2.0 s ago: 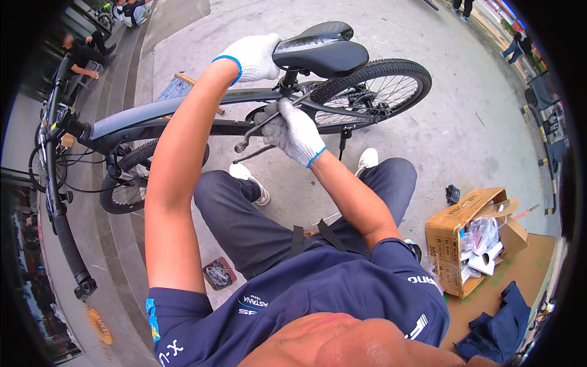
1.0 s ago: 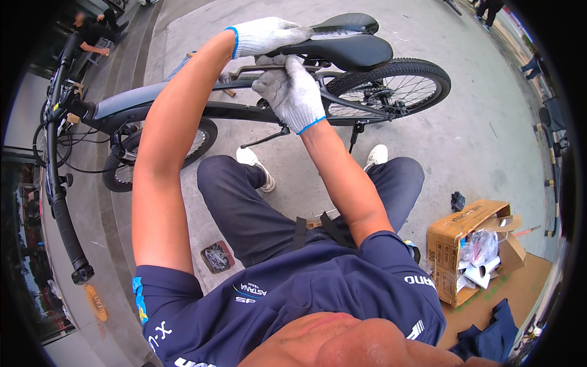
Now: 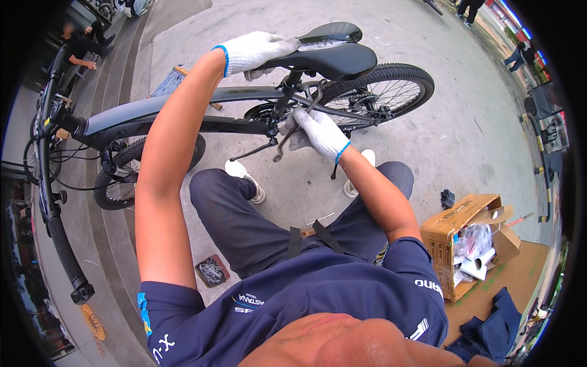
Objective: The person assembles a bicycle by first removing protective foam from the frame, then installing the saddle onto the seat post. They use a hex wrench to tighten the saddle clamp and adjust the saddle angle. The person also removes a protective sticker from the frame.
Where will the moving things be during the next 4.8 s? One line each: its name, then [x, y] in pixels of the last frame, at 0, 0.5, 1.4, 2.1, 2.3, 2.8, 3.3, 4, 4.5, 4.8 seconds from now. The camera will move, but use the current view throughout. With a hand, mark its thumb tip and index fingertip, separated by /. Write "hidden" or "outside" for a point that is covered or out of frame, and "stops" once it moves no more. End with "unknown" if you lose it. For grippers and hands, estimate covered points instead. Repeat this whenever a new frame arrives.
metal offset ring wrench: [299, 124] [267, 86] [349, 88] [443, 52] [367, 18] [343, 88] [332, 109] [345, 87] [321, 94] [268, 93]
black bicycle saddle: [328, 53] [328, 53] [330, 55] [326, 56] [321, 54] [323, 53] [324, 59] [324, 57] [325, 59] [328, 66]
left hand: [298, 46]/[288, 60] [295, 46]/[288, 55] [298, 45]/[291, 57] [298, 45]/[289, 56] [293, 45]/[282, 56] [291, 41]/[283, 57] [291, 40]/[272, 55] [285, 40]/[272, 58] [288, 42]/[278, 56] [284, 39]/[279, 49]
right hand: [294, 108]/[289, 124] [295, 71]/[274, 75] [352, 84]/[358, 82] [447, 39]/[436, 44] [356, 14]/[350, 28] [350, 98]/[339, 90] [335, 111]/[331, 103] [343, 87]/[342, 80] [317, 95]/[319, 96] [272, 84]/[258, 90]

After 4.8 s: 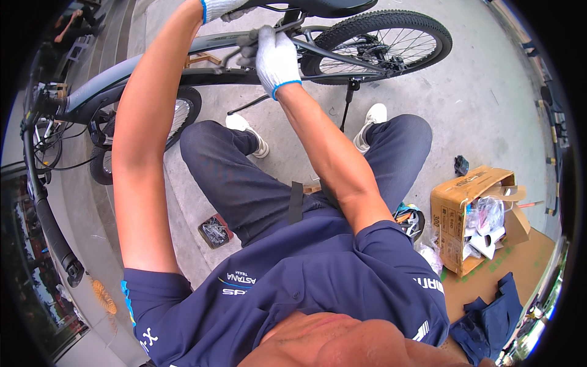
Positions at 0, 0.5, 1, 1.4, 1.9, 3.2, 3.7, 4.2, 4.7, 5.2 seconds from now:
metal offset ring wrench: [261, 38] [331, 34] [349, 26] [341, 23] [266, 42] [252, 37] [332, 30] [333, 17] [345, 25] [348, 35]
black bicycle saddle: [328, 6] [329, 6] [329, 7] [324, 1] outside outside outside outside stops
left hand: outside outside outside outside outside [253, 12]/[248, 6] outside/[249, 1] [256, 27]/[232, 31] [257, 40]/[233, 34] [194, 10]/[197, 3]
right hand: [265, 28]/[250, 36] [325, 38]/[334, 40] [349, 22]/[354, 18] [344, 26]/[353, 25] [272, 30]/[255, 40] [275, 19]/[260, 27] [329, 35]/[340, 38] [335, 22]/[343, 25] [354, 35]/[359, 37] [366, 50]/[369, 53]

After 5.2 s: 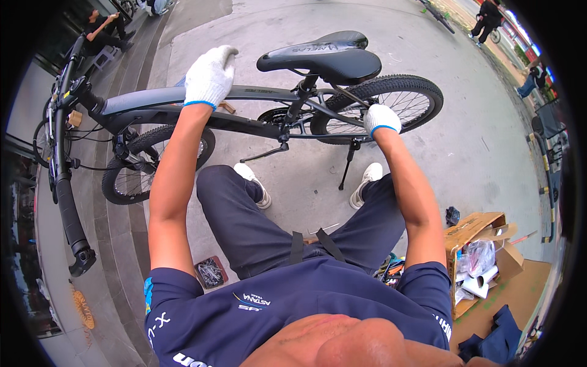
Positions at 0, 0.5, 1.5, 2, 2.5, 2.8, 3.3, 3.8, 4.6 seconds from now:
metal offset ring wrench: [354, 98] [358, 98] [358, 100] [340, 112] [275, 94] [278, 90] [276, 90] [278, 90] [308, 103]
gray mountain bicycle: [248, 93] [232, 91] [212, 91] [219, 94] [203, 95] [204, 92] [202, 93] [204, 94] [212, 93]
left hand: [232, 58]/[235, 51] [198, 108]/[198, 78] [314, 63]/[296, 42] [324, 74]/[303, 53] stops
right hand: [368, 112]/[371, 115] [370, 112]/[372, 116] [369, 113]/[374, 117] [337, 125]/[345, 134] [238, 94]/[227, 111] [293, 79]/[276, 80] [291, 80]/[275, 81] [292, 80]/[275, 81] [299, 100]/[291, 109]

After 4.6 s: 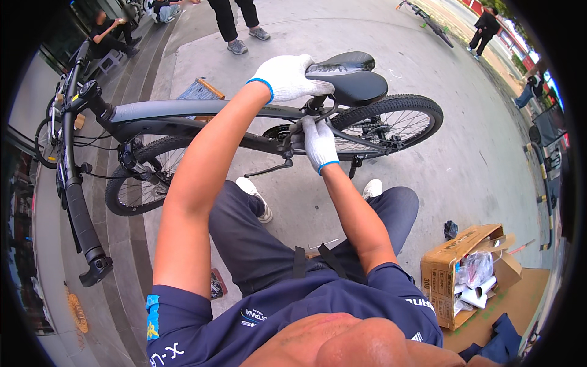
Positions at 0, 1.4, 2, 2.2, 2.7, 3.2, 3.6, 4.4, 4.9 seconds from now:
metal offset ring wrench: [314, 121] [360, 118] [355, 129] [352, 130] [302, 136] [292, 110] [332, 124] [330, 131] [292, 118]
gray mountain bicycle: [220, 108] [224, 107] [227, 110] [225, 109] [228, 110] [215, 109] [269, 111] [221, 108] [210, 109]
right hand: [305, 118]/[297, 126] [363, 126]/[371, 131] [354, 141]/[360, 152] [347, 144]/[359, 154] [282, 147]/[286, 165] [294, 101]/[276, 103] [322, 125]/[324, 130] [314, 139]/[318, 143] [263, 116]/[270, 135]

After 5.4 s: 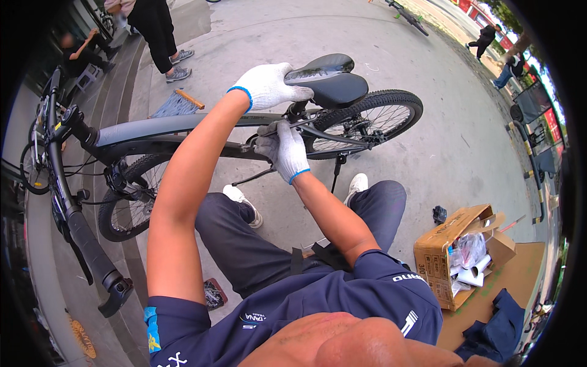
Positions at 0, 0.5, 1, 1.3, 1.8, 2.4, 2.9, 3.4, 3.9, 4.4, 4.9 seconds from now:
metal offset ring wrench: [289, 127] [304, 124] [298, 132] [281, 129] [289, 136] [315, 129] [319, 126] [315, 126] [313, 129] [274, 127] [306, 127]
gray mountain bicycle: [249, 120] [253, 120] [200, 123] [202, 122] [201, 122] [201, 122] [199, 123] [199, 122] [205, 122] stops
right hand: [282, 122]/[270, 127] [292, 128]/[291, 138] [287, 128]/[282, 145] [278, 119]/[267, 143] [285, 138]/[271, 155] [312, 132]/[297, 146] [316, 132]/[304, 142] [313, 129]/[304, 141] [311, 130]/[294, 147] [270, 119]/[245, 127] [293, 130]/[291, 132]

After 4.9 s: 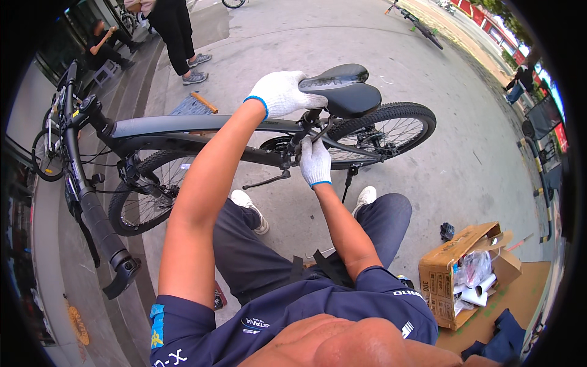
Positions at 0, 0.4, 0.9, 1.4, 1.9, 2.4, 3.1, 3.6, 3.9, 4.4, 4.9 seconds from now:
metal offset ring wrench: [319, 136] [325, 135] [320, 134] [319, 135] [293, 130] [277, 178] [226, 83] [257, 80] [268, 85] [288, 94] [276, 100]
gray mountain bicycle: [220, 123] [222, 123] [223, 123] [220, 123] [215, 124] [220, 123] [253, 128] [253, 131] [253, 133] [241, 136] [236, 134]
black bicycle saddle: [341, 90] [342, 90] [342, 90] [343, 92] [343, 93] [332, 93] [325, 96] [325, 96] [322, 100] stops
left hand: [325, 104]/[302, 87] [326, 104]/[300, 90] [325, 105]/[301, 90] [325, 106]/[300, 92] [326, 106]/[302, 97] [296, 103]/[282, 90] [234, 88]/[244, 93] [263, 82]/[267, 92] [278, 93]/[271, 111] [281, 92]/[277, 107] [272, 89]/[256, 109]
right hand: [306, 138]/[304, 140] [316, 138]/[319, 143] [305, 138]/[307, 140] [314, 138]/[296, 148] [307, 132]/[279, 146] [288, 146]/[280, 165] [324, 110]/[320, 101] [317, 112]/[314, 102] [318, 113]/[314, 101] [328, 112]/[317, 108] [333, 112]/[317, 111]

